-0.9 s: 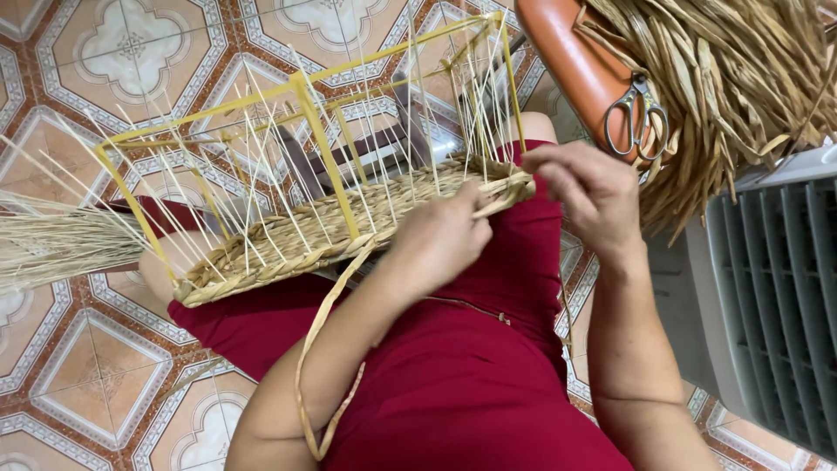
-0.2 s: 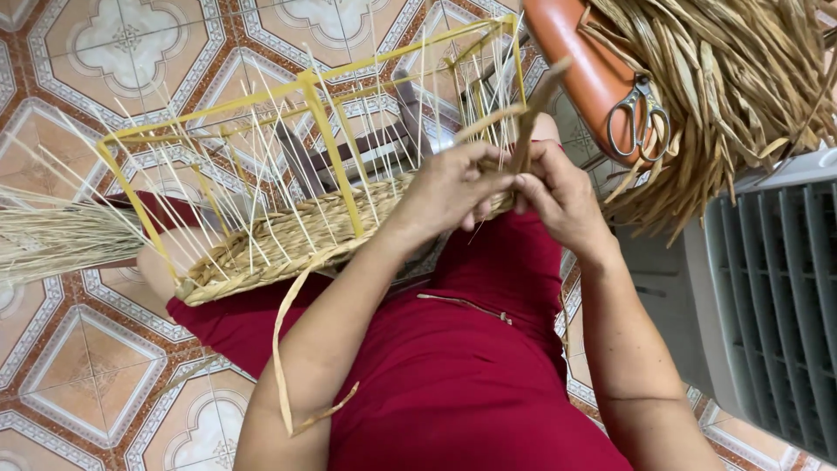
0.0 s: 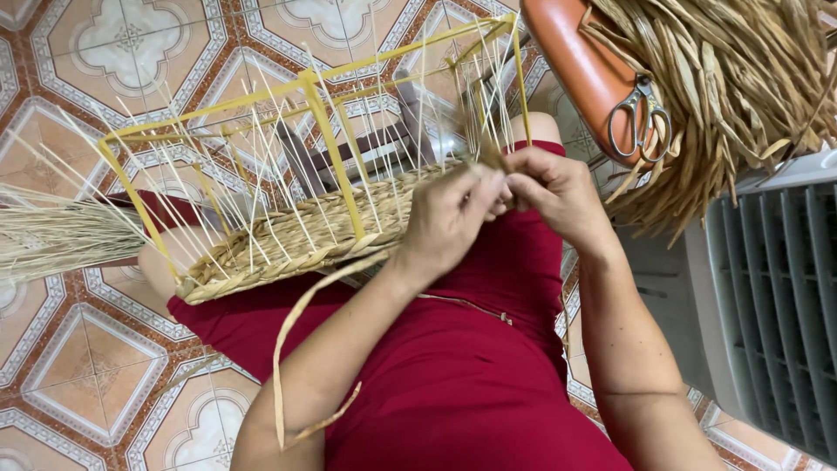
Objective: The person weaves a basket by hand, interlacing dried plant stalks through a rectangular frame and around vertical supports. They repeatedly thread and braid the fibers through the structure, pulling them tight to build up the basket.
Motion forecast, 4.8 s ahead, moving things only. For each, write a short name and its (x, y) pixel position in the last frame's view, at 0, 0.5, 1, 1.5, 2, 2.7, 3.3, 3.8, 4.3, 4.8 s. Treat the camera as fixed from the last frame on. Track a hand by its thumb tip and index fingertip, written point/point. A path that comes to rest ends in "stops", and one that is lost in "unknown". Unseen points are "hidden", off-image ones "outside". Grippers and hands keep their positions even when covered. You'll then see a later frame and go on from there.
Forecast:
woven basket with yellow rectangular frame: (330, 181) (337, 181) (337, 181) (347, 182) (349, 179) (352, 176) (357, 179) (358, 172) stops
long dried weaving stalk: (301, 304) (307, 342) (289, 310) (344, 189) (281, 287) (274, 303) (303, 299) (300, 343) (290, 291) (278, 235)
left hand: (502, 180)/(505, 190) (445, 223)/(444, 201) (451, 213)/(451, 199) (480, 173)/(492, 166) (446, 224)/(425, 180) (440, 211)/(440, 200) (461, 186)/(455, 191) (431, 221)/(427, 210) (414, 232)/(429, 204) (423, 228)/(403, 218)
right hand: (512, 178)/(505, 169) (504, 181)/(509, 174) (491, 201)/(486, 173) (503, 188)/(502, 178) (485, 195)/(474, 184) (496, 191)/(488, 170) (481, 191)/(483, 178) (467, 208)/(458, 194) (483, 178)/(479, 170) (445, 198)/(448, 190)

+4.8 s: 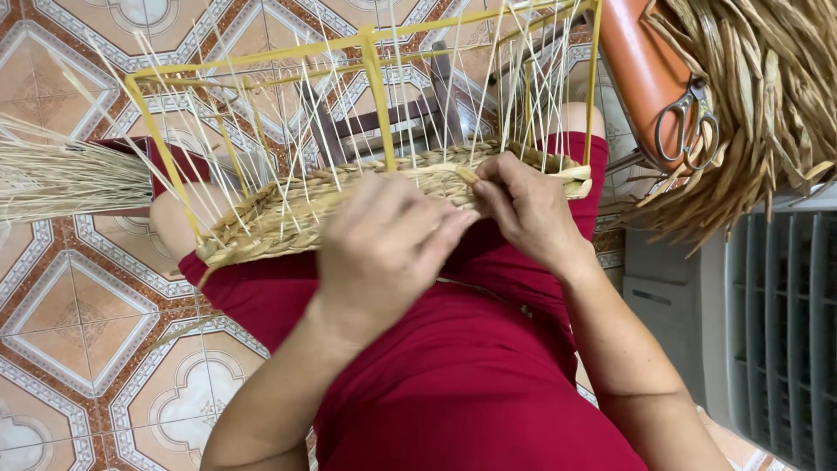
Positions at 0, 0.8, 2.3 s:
long dried weaving stalk: (307, 209) (437, 146) hidden
left hand: (467, 218)/(445, 205) (456, 217)/(416, 145) (87, 309)/(66, 300)
right hand: (477, 188)/(482, 179) (473, 192)/(471, 185) (778, 38)/(786, 27)

